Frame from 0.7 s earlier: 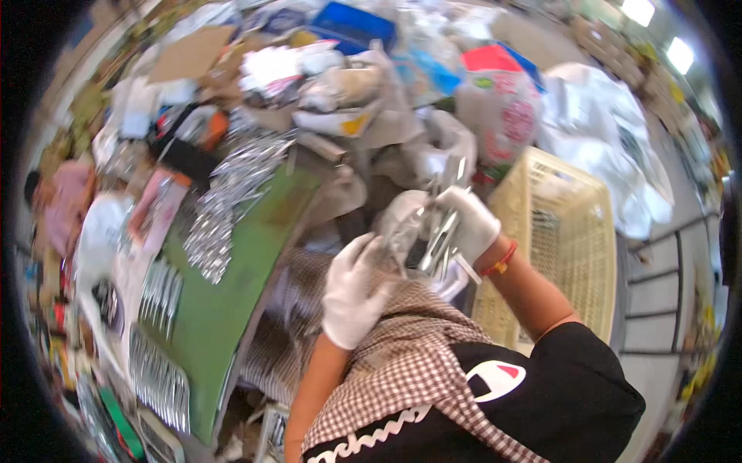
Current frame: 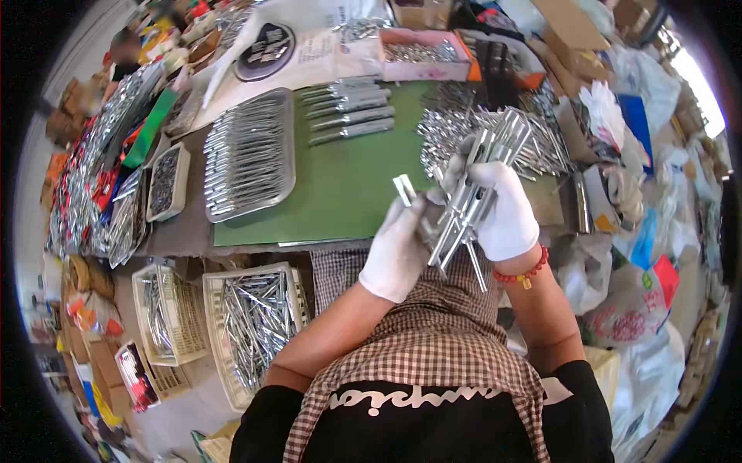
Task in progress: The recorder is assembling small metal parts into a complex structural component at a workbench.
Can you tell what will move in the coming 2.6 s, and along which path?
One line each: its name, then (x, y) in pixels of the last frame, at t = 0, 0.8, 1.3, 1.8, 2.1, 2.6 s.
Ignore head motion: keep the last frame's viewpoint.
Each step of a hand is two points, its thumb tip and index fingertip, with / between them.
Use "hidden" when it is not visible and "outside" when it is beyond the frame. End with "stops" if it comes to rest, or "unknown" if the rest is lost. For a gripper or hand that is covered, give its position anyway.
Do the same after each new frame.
bundle of silver metal tubes: (475, 194) (373, 147) (374, 178) (370, 178) (383, 181) (340, 195)
left hand: (407, 198)/(428, 192) (380, 174)/(358, 134) (406, 207)/(344, 127) (389, 197)/(348, 145) (389, 193)/(364, 156) (364, 212)/(319, 186)
right hand: (470, 174)/(457, 160) (375, 158)/(375, 129) (366, 236)/(369, 139) (355, 204)/(354, 155) (360, 192)/(353, 155) (320, 222)/(296, 166)

